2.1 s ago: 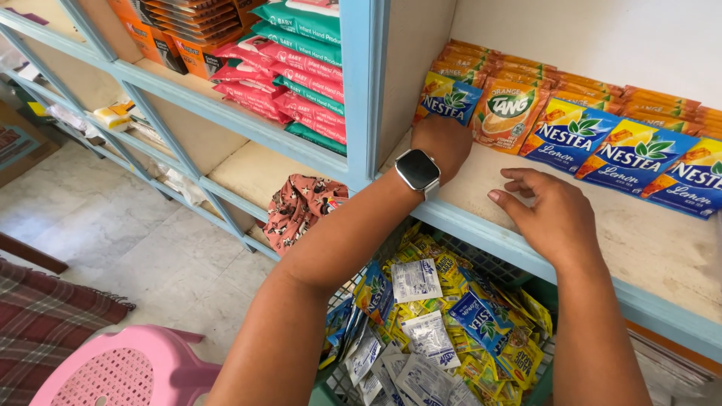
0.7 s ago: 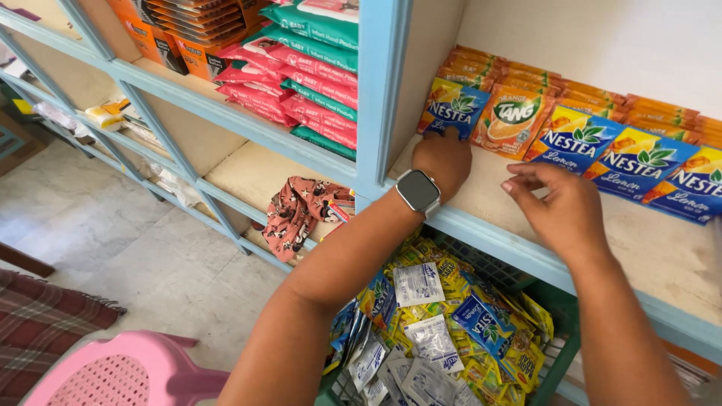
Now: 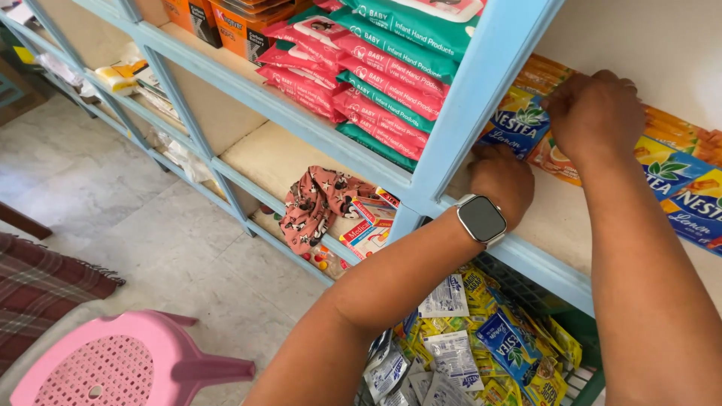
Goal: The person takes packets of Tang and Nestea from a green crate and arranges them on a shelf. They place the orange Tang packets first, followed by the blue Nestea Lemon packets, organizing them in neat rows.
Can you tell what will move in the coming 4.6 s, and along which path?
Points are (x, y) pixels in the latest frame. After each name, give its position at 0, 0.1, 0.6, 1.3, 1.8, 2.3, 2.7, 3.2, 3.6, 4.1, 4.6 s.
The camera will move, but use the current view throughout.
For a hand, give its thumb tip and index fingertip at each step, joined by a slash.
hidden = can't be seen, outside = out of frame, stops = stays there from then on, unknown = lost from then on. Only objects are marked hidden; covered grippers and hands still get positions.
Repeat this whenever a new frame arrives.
blue Nestea Lemon packet: (516, 122) (517, 123) (522, 122) (524, 134) stops
left hand: (515, 177)/(503, 166) (516, 178)/(503, 165) (520, 181)/(510, 174) (552, 255)/(582, 210) (475, 317)/(530, 300) (395, 284)/(431, 264) (399, 286)/(431, 274) (409, 291)/(440, 281) (426, 301)/(456, 298) (436, 310)/(465, 311) (436, 313)/(463, 314)
right hand: (548, 99)/(564, 101) (550, 103)/(566, 102) (560, 133)/(564, 107) (715, 350)/(690, 279) outside/(658, 394) outside outside outside outside outside/(559, 403) outside/(561, 393)

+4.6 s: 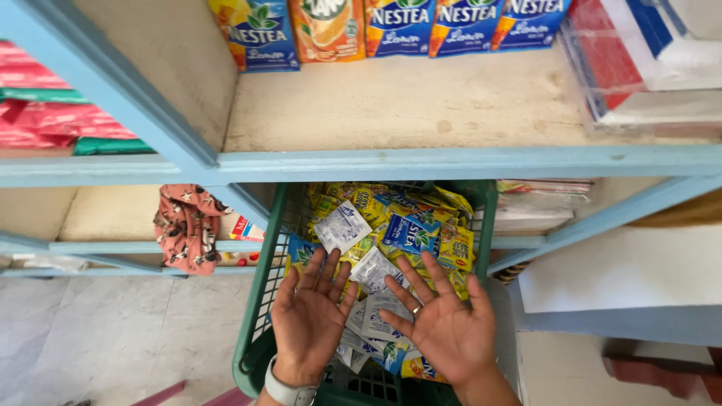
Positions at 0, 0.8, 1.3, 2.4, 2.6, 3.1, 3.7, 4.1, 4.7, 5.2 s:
blue Nestea Lemon packet: hidden hidden hidden hidden hidden (366, 288) (391, 236) (353, 41) (326, 26) (332, 32)
left hand: (288, 267)/(320, 247) (329, 361)/(382, 326) (338, 363)/(384, 328) outside/(390, 355) (374, 392)/(388, 347) (352, 316)/(351, 274) (346, 256)/(340, 233) outside outside outside
right hand: (469, 271)/(426, 255) (450, 282)/(403, 275) (443, 288)/(399, 278) (386, 354)/(379, 313) (378, 363)/(367, 319) (390, 291)/(389, 281) (405, 253)/(405, 222) (375, 77)/(391, 65) (355, 103)/(358, 64) (343, 121)/(353, 75)

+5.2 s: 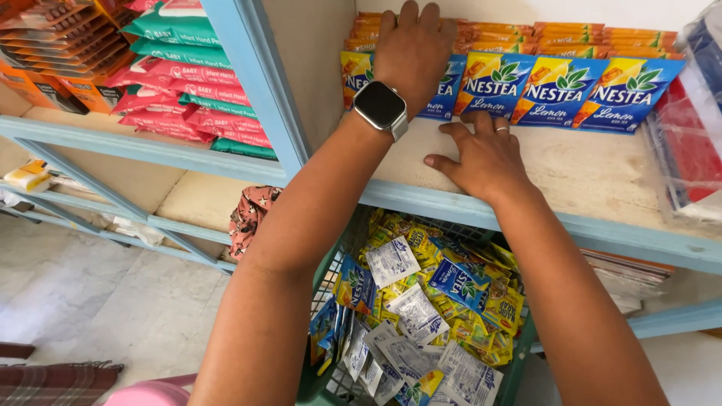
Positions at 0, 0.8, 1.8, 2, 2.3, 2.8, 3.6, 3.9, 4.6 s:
blue Nestea Lemon packet: hidden hidden (455, 306) (458, 331) (465, 335) (510, 120) (488, 91) (490, 93) (555, 73)
left hand: (429, 49)/(440, 31) (434, 291)/(462, 270) (452, 364)/(449, 335) (444, 347)/(444, 325) (441, 314)/(450, 311) (505, 85)/(511, 76) (482, 62)/(487, 55) (473, 55)/(486, 51) (475, 251)/(479, 237)
right hand: (428, 162)/(444, 126) (499, 279)/(507, 276) (437, 374)/(446, 319) (450, 355)/(447, 329) (452, 358)/(454, 333) (522, 171)/(537, 148) (474, 160)/(493, 134) (472, 162)/(491, 135) (523, 245)/(525, 244)

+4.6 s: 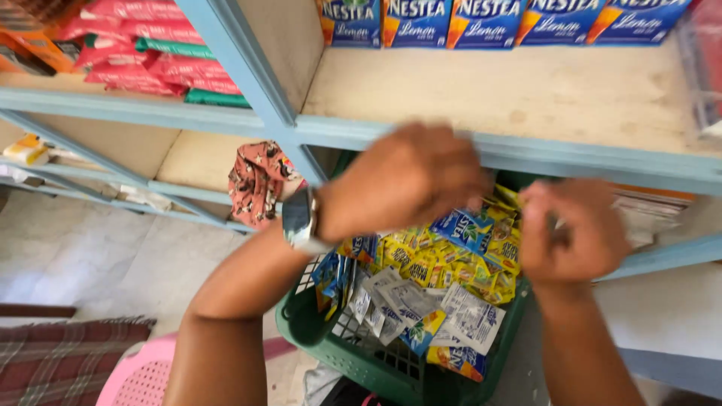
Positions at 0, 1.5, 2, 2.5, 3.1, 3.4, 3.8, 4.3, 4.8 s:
blue Nestea Lemon packet: (464, 229) (476, 279) (590, 44) (581, 20) (583, 12) (588, 9) outside stops
blue Nestea Lemon packet: hidden (485, 239) (485, 239) (485, 239) (485, 239) (485, 239) (485, 239) (485, 239) (482, 254)
left hand: (474, 200)/(477, 184) (461, 264)/(485, 250) (577, 14)/(592, 7) outside outside outside (486, 90)/(491, 73) (459, 267)/(477, 268) (456, 266)/(458, 261)
right hand: (528, 189)/(531, 187) (473, 287)/(485, 263) (586, 85)/(663, 1) (587, 77)/(651, 19) (542, 108)/(563, 65) (547, 104)/(571, 57) (550, 99)/(567, 60) (524, 274)/(525, 268) (477, 294)/(468, 281)

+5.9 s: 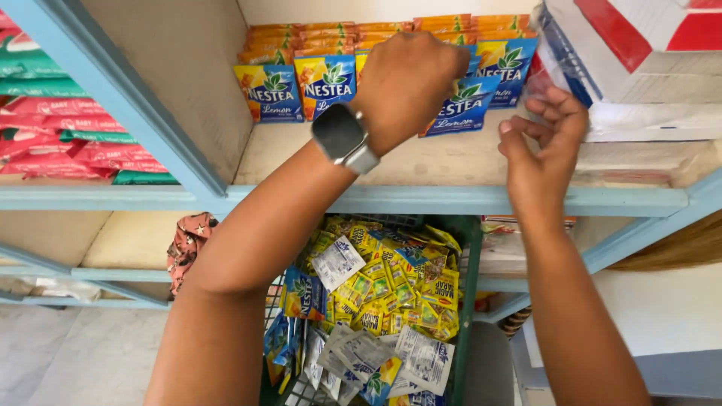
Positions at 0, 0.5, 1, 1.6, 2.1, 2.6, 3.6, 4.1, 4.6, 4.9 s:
blue Nestea Lemon packet: (460, 106) (513, 89) (512, 77) (504, 81) stops
blue Nestea Lemon packet: hidden hidden hidden hidden hidden hidden (362, 216) (282, 92) (267, 93) (253, 90)
left hand: (447, 79)/(454, 74) (523, 35)/(521, 30) (511, 26)/(520, 18) (483, 114)/(489, 98) (371, 264)/(382, 254) (398, 313)/(400, 293) (322, 235)/(293, 203) (301, 162)/(289, 164) (303, 167)/(292, 171) (305, 167)/(294, 171)
right hand: (505, 130)/(545, 96) (472, 142)/(479, 136) (468, 144)/(473, 137) (464, 153)/(470, 146) (406, 281)/(407, 273) (384, 328)/(409, 286) (402, 221)/(407, 209) (294, 83)/(303, 78) (282, 86)/(277, 61) (262, 102)/(241, 93)

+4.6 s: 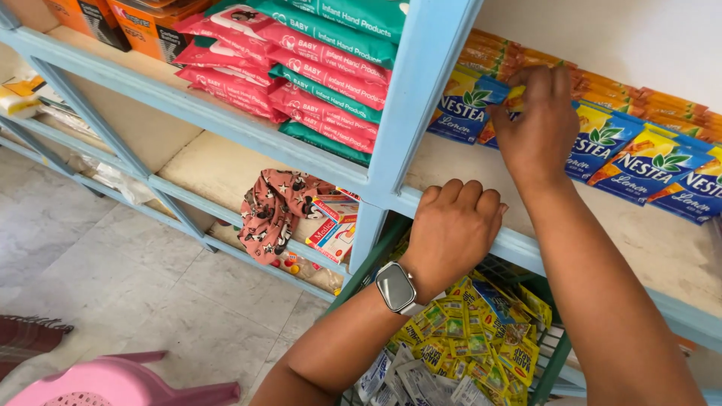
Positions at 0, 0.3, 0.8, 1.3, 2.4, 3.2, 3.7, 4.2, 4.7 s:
blue Nestea Lemon packet: hidden hidden hidden hidden (482, 338) (543, 164) (535, 134) (536, 129) (538, 143)
left hand: (502, 211)/(486, 209) (504, 211)/(488, 210) (506, 211)/(490, 211) (507, 228)/(501, 216) (468, 351)/(484, 332) (538, 204)/(537, 180) (530, 204)/(522, 157) (546, 209)/(522, 157) (544, 204)/(537, 182)
right hand: (494, 111)/(512, 87) (466, 119)/(449, 102) (467, 124)/(455, 101) (558, 271)/(574, 268) (497, 381)/(514, 353) (561, 174)/(581, 179) (554, 141)/(575, 138) (554, 148)/(569, 140) (600, 193)/(605, 193)

